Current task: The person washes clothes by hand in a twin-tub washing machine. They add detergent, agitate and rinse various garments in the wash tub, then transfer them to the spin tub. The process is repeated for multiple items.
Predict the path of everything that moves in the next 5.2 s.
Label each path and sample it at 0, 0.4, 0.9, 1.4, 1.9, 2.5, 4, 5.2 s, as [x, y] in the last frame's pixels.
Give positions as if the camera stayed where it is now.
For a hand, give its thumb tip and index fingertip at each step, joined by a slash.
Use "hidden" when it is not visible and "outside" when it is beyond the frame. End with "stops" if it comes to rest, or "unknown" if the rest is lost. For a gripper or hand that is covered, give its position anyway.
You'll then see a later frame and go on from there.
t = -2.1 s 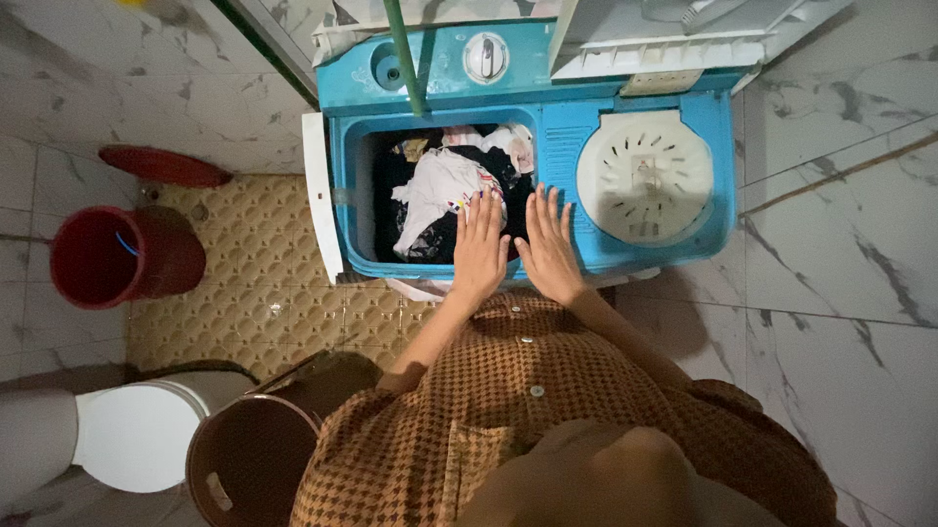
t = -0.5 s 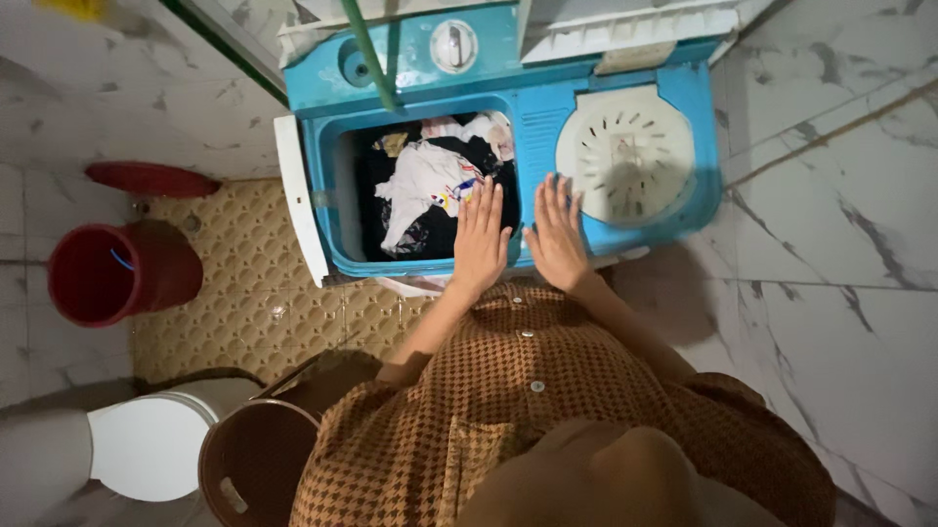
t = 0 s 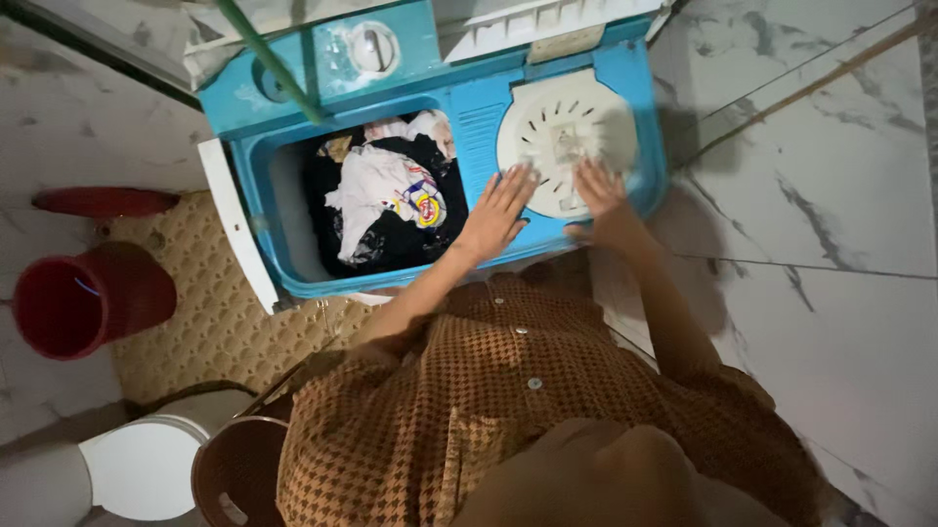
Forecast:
white slotted spin tub lid: [566, 143] [566, 143] [566, 143] [566, 143] [577, 164] [589, 126] [591, 33] [591, 33]
translucent perforated spin cap: [570, 145] [570, 145] [570, 145] [584, 150] [606, 118] [600, 93] hidden hidden
left hand: [526, 224]/[533, 178] [542, 220]/[561, 175] [553, 230]/[575, 209] [550, 226]/[572, 207] [543, 184]/[566, 159] [526, 130]/[540, 110] [509, 202]/[489, 157] [375, 40]/outside
right hand: [564, 231]/[578, 168] [595, 229]/[586, 181] [597, 225]/[590, 194] [597, 230]/[596, 200] [576, 234]/[574, 217] [603, 164]/[597, 151] [559, 151]/[569, 133] outside

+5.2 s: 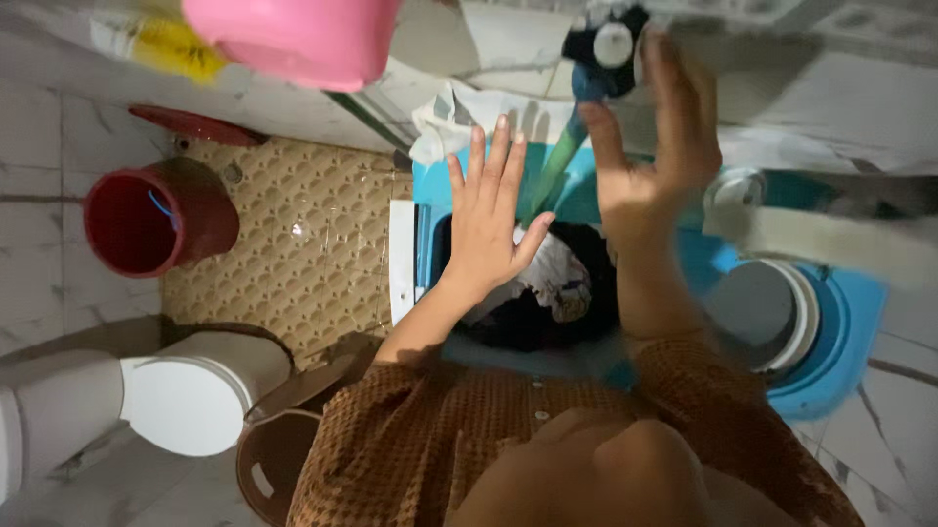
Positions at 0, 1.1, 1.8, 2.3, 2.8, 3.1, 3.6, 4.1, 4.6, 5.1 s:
black three-pronged tap handle: [610, 47] [610, 88] [593, 96] [589, 109] hidden hidden hidden hidden hidden hidden
white garment with colorful print: [551, 274] [551, 274] [551, 274] [527, 290] [502, 294] [501, 292] [503, 309] [506, 314] [501, 306] [502, 315]
left hand: [551, 213]/[514, 137] [565, 195]/[525, 116] [566, 210]/[522, 130] [492, 296]/[481, 252] [474, 326]/[456, 285] [490, 322]/[466, 283] [490, 272]/[489, 271] [480, 295]/[473, 281] [447, 323]/[445, 314] [513, 288]/[513, 274]
right hand: [580, 104]/[652, 49] [619, 56]/[625, 28] [632, 55]/[637, 35] [521, 306]/[521, 283] [514, 284]/[518, 276] [518, 266]/[520, 265] [495, 314]/[508, 271] [501, 299]/[507, 272] [505, 273]/[511, 277] [512, 329]/[518, 288]

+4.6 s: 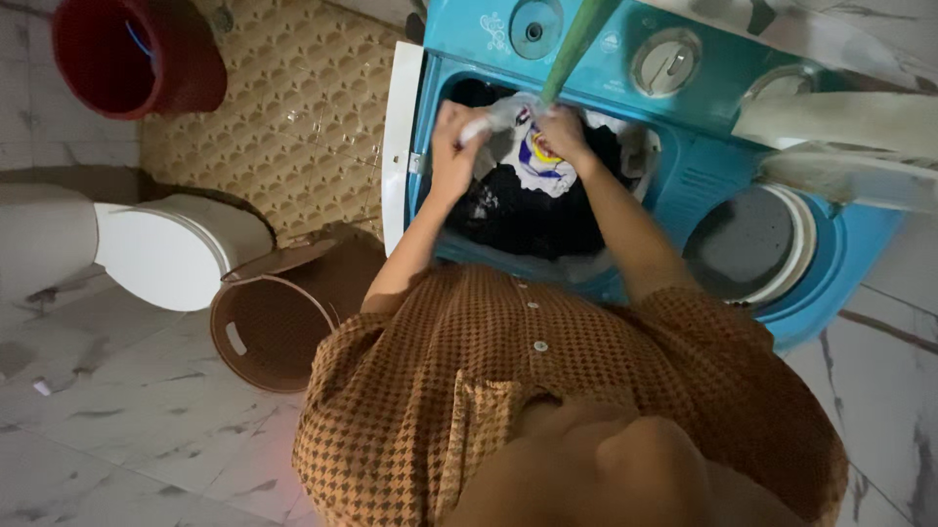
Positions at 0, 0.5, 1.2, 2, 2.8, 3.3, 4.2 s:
white garment with colorful print: [531, 143] [529, 156] [520, 155] [537, 154] [532, 148] [575, 158] [504, 138]
left hand: [482, 138]/[481, 128] [544, 130]/[545, 116] [506, 138]/[486, 142] [541, 135]/[546, 118] [524, 141]/[518, 129] [545, 154]/[547, 131] [467, 161]/[466, 143]
right hand: [532, 122]/[537, 130] [538, 170]/[552, 125] [530, 138]/[527, 116] [558, 167]/[574, 129] [527, 162]/[536, 127] [617, 180]/[637, 158] [532, 148]/[539, 129]

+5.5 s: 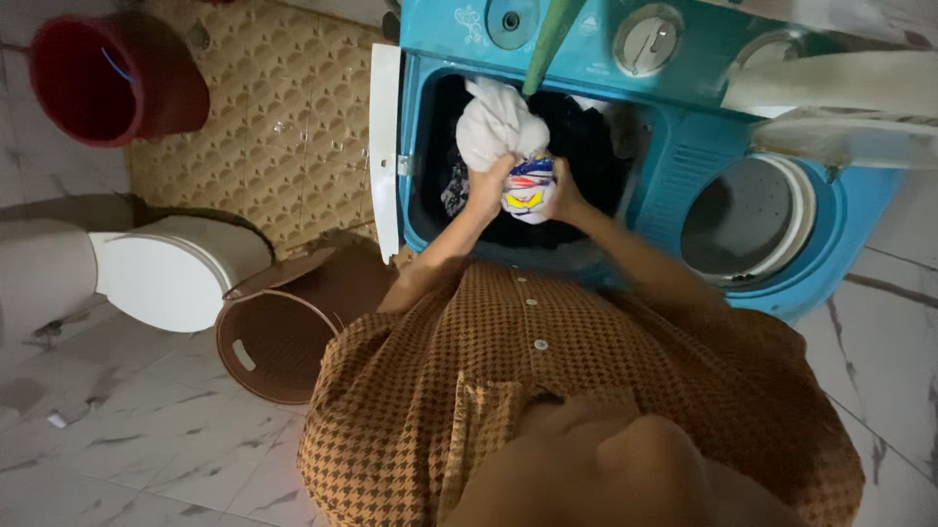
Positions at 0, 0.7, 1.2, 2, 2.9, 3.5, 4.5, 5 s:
white garment with colorful print: [509, 152] [526, 174] [521, 192] [514, 170] [522, 192] [711, 192] [678, 174] hidden
left hand: [511, 159]/[505, 135] [528, 184]/[540, 159] [545, 202]/[540, 179] [539, 174]/[523, 136] [541, 203]/[545, 174] [628, 180]/[611, 156] [640, 194]/[663, 159] [506, 193]/[507, 157]
right hand: [514, 208]/[521, 164] [564, 160]/[522, 128] [510, 192]/[522, 164] [507, 216]/[558, 141] [591, 247]/[572, 153] [702, 234]/[719, 218] [676, 189]/[700, 164] [546, 185]/[544, 169]

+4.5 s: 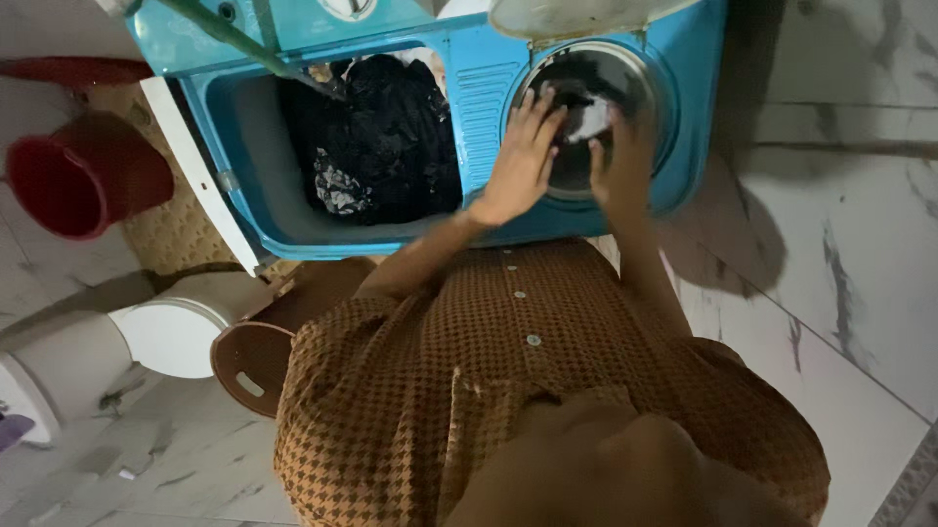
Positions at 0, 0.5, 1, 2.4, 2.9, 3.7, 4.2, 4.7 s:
white and pink garment: [424, 63] [424, 63] [424, 63] [347, 140] [383, 124] [201, 170] [331, 143] [389, 119]
left hand: [551, 151]/[560, 110] [417, 180]/[405, 145] [398, 131]/[390, 110] [419, 188]/[425, 119] [429, 149]/[415, 131] [357, 143]/[363, 142] [399, 128]/[393, 104] [402, 70]/[399, 63]
right hand: [591, 137]/[608, 104] [446, 165]/[439, 149] [409, 95]/[404, 88] [426, 153]/[425, 138] [463, 165]/[440, 98] [407, 122]/[405, 110] [441, 107]/[434, 83] [436, 102]/[457, 82]

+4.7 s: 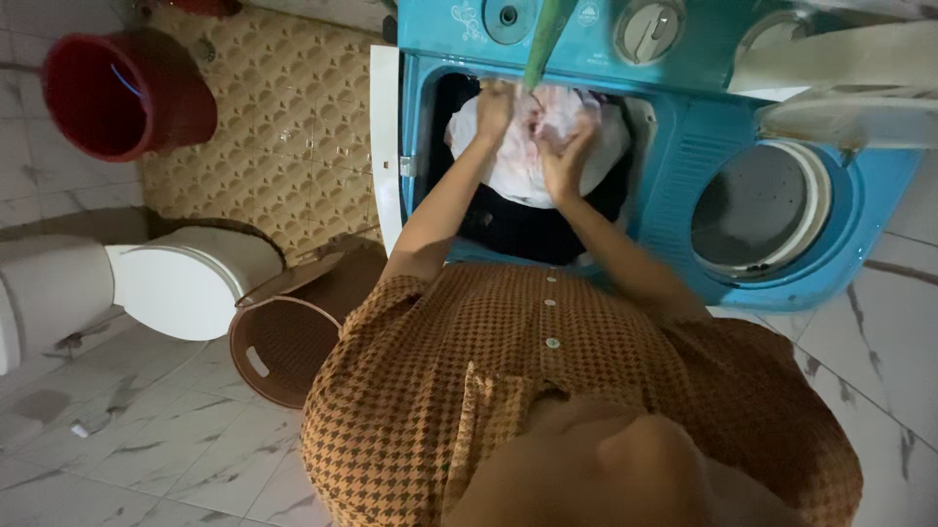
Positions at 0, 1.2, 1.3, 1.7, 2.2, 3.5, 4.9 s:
white and pink garment: [535, 142] [538, 138] [535, 138] [528, 143] [506, 135] [519, 131] [530, 175]
left hand: [514, 94]/[510, 86] [535, 89]/[525, 94] [520, 105]/[513, 82] [477, 136]/[475, 117] [501, 147]/[491, 126] [510, 119]/[508, 110] [532, 149]/[545, 146]
right hand: [540, 130]/[566, 116] [589, 146]/[589, 129] [584, 147]/[582, 122] [541, 151]/[524, 127] [512, 115]/[523, 93] [523, 161]/[562, 109] [521, 127]/[520, 111]

